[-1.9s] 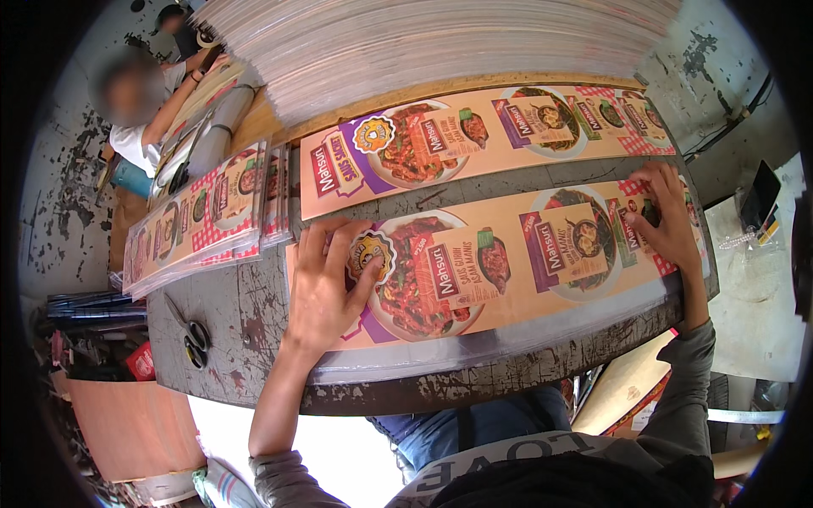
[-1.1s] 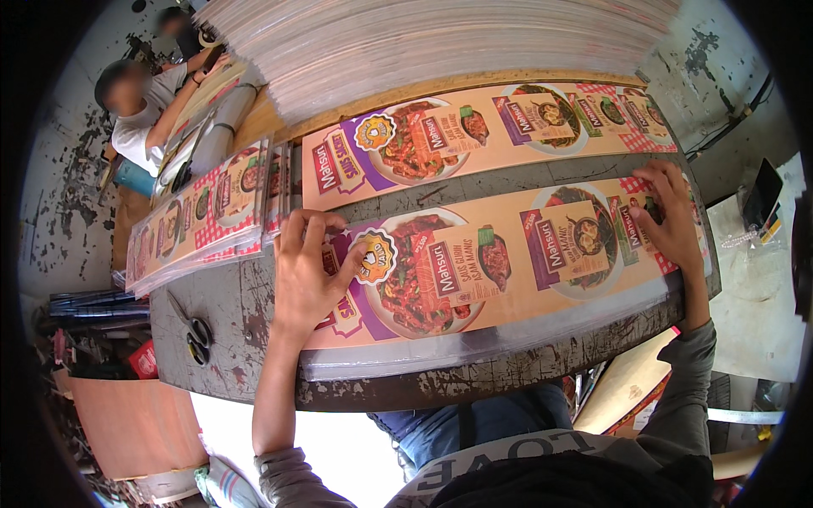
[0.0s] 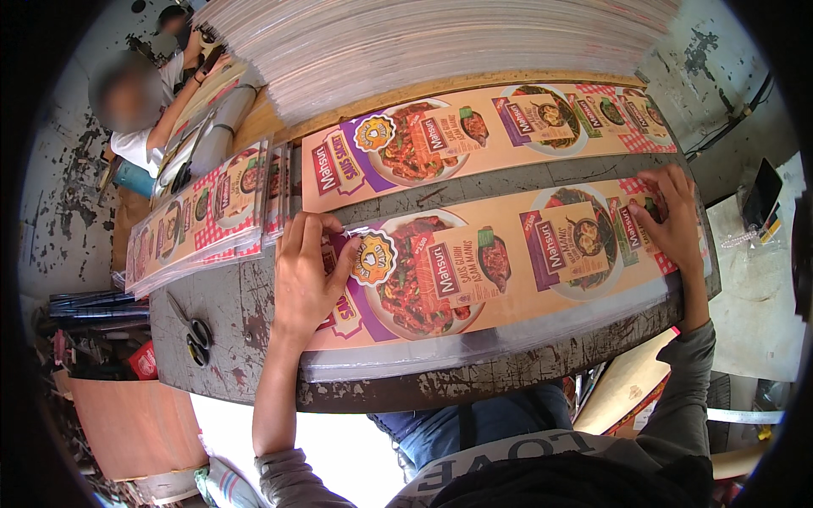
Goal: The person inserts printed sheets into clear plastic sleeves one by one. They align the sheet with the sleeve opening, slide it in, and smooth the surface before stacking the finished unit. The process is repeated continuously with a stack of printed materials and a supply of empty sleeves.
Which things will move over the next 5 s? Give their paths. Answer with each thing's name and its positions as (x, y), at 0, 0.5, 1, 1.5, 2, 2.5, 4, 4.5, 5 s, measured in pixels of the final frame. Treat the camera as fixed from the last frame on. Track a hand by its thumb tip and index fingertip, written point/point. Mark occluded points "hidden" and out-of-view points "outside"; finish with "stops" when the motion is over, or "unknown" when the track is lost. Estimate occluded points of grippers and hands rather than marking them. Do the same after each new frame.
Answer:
right hand: (636, 207)/(646, 178) (643, 201)/(658, 177) (647, 191)/(657, 179) stops

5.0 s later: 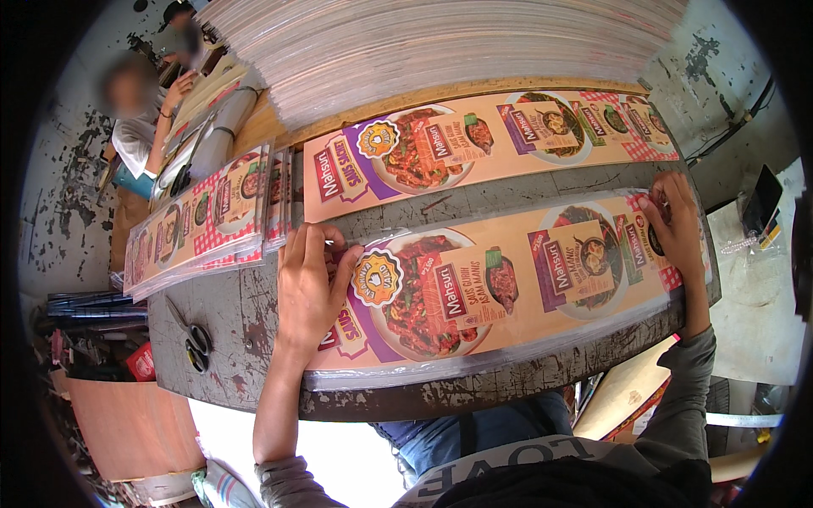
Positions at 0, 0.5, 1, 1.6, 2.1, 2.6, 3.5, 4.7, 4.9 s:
printed Mahsuri sauce sheet: (518, 277) (518, 278) (519, 281) (521, 285) (524, 282) (528, 259) (525, 248) (529, 254) (516, 260)
clear plastic sleeve: (518, 279) (518, 280) (519, 280) (521, 280) (524, 277) (528, 256) (525, 245) (530, 251) (516, 257)
left hand: (356, 250)/(335, 244) (354, 249)/(335, 246) (354, 249)/(336, 248) (348, 246)/(335, 244) (278, 243)/(272, 234) (200, 235)/(286, 192) (227, 243)/(305, 209) (229, 280)/(240, 234) (215, 285)/(228, 230)
right hand: (646, 199)/(657, 195) (647, 200)/(660, 196) (648, 199)/(660, 196) (648, 199)/(661, 198) (676, 189)/(680, 189) (687, 180)/(684, 188) (554, 375)/(556, 340) (703, 303)/(682, 276) (736, 300)/(715, 269)

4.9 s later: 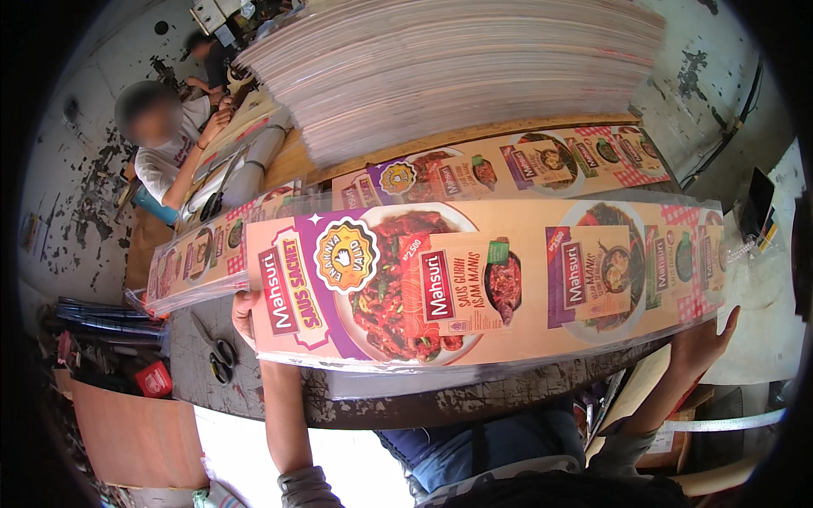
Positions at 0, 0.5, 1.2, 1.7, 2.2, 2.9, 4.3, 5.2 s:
printed Mahsuri sauce sheet: (516, 277) (527, 279) (409, 240) (219, 207) (224, 231) (222, 233) stops
clear plastic sleeve: (516, 274) (527, 276) (409, 240) (219, 207) (224, 231) (222, 233) stops
printed Mahsuri sauce sheet: (502, 168) (502, 168) (502, 168) (502, 168) (502, 168) (501, 169) (513, 164) (347, 164)
clear plastic sleeve: (489, 377) (489, 377) (489, 377) (489, 377) (489, 377) (489, 377) (518, 299) (536, 307)
left hand: (249, 298)/(262, 251) (262, 252)/(303, 235) (405, 325)/(417, 275) (197, 257)/(202, 247) (204, 259)/(184, 260) (202, 257)/(186, 248) (398, 295)/(404, 265) (404, 295)/(409, 293)
right hand: (733, 301)/(711, 276) (719, 309)/(709, 289) (675, 302)/(662, 270) (615, 312)/(591, 296) (574, 287)/(568, 275) (562, 179)/(558, 141) (560, 165)/(583, 107) (420, 134)/(445, 94)

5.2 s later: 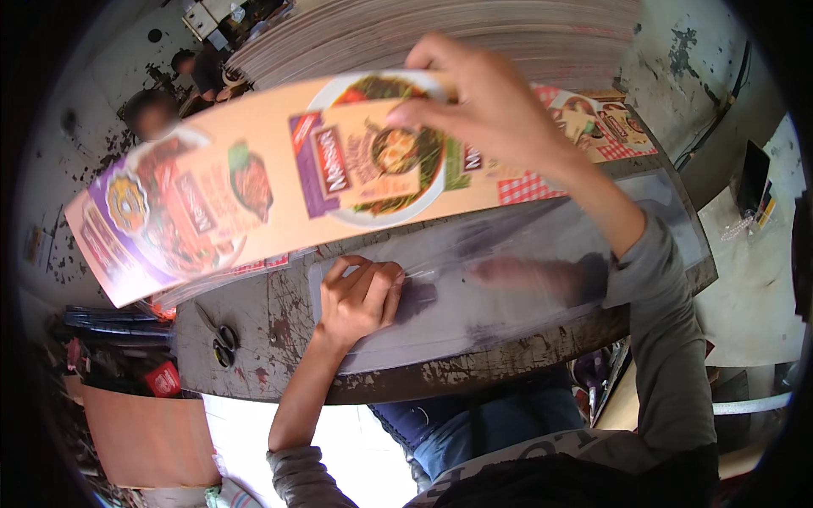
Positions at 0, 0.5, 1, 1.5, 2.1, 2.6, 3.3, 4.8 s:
printed Mahsuri sauce sheet: (330, 152) (514, 172) (525, 178) (519, 170) (516, 168) (514, 168) (521, 158) (496, 220)
clear plastic sleeve: (508, 273) (487, 278) (479, 270) (480, 274) (481, 274) (481, 277) (478, 279) (510, 280)
left hand: (391, 273)/(395, 270) (384, 264)/(377, 249) (345, 272)/(338, 257) (338, 247)/(337, 236) (329, 237)/(335, 231) (324, 234)/(331, 229) (319, 236)/(318, 224) (401, 284)/(380, 224)
right hand: (389, 119)/(413, 82) (579, 146)/(585, 135) (594, 146)/(603, 134) (584, 150)/(594, 135) (580, 151)/(596, 134) (576, 147)/(589, 133) (580, 130)/(585, 108) (613, 212)/(611, 157)

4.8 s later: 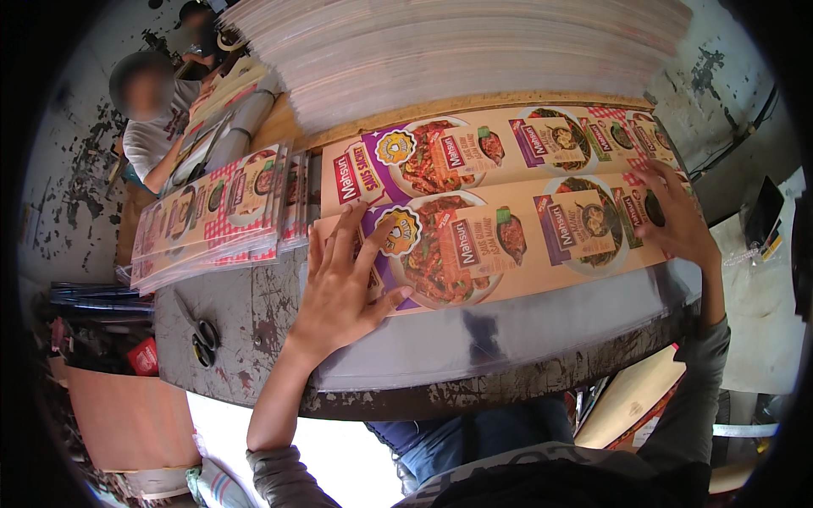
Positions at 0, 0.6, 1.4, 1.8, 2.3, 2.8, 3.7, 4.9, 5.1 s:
printed Mahsuri sauce sheet: (530, 235) (528, 235) (526, 245) (527, 245) (526, 246) (527, 246) (529, 247) (532, 261) (532, 265)
left hand: (405, 289)/(386, 219) (405, 286)/(385, 221) (386, 272)/(373, 222) (382, 267)/(372, 223) (382, 268)/(372, 223) (382, 268)/(374, 224) (381, 269)/(372, 227) (385, 263)/(370, 225) (383, 262)/(370, 232)
right hand: (636, 230)/(641, 172) (638, 230)/(647, 171) (636, 228)/(646, 174) (636, 229)/(647, 175) (638, 230)/(647, 174) (638, 231)/(647, 174) (636, 231)/(645, 176) (637, 226)/(649, 188) (637, 226)/(651, 192)

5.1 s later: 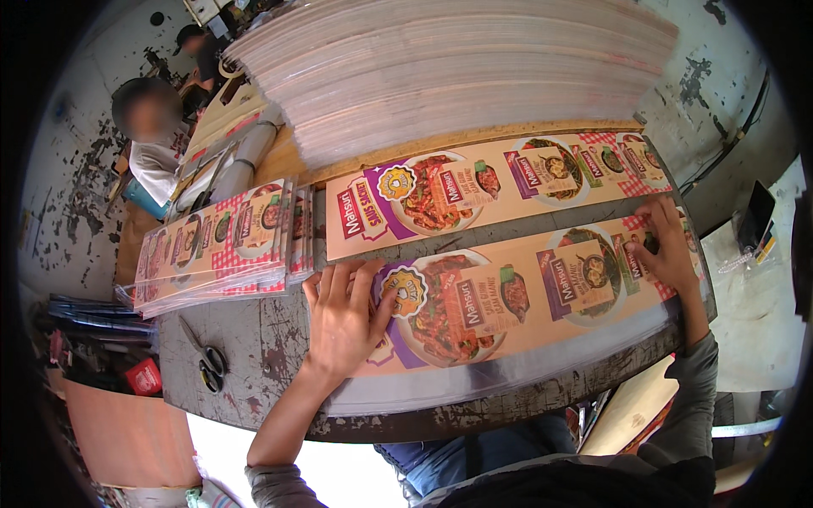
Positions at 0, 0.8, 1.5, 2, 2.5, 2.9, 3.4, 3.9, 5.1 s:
printed Mahsuri sauce sheet: (530, 292) (531, 301) (531, 300) (532, 302) (532, 309) (533, 310) (533, 311) (534, 314) (419, 269)
clear plastic sleeve: (530, 316) (531, 317) (531, 314) (532, 312) (532, 312) (533, 310) (533, 308) (534, 309) (418, 263)
left hand: (389, 292)/(377, 265) (383, 291)/(375, 275) (386, 294)/(372, 274) (385, 297)/(372, 288) (378, 291)/(365, 288) (377, 293)/(364, 286) (380, 292)/(364, 289) (381, 293)/(367, 291) (200, 269)/(200, 271)
right hand: (631, 247)/(643, 214) (631, 247)/(646, 220) (633, 247)/(645, 218) (636, 238)/(648, 225) (637, 232)/(650, 222) (633, 233)/(649, 224) (633, 233)/(649, 226) (635, 234)/(649, 229) (653, 172)/(639, 157)

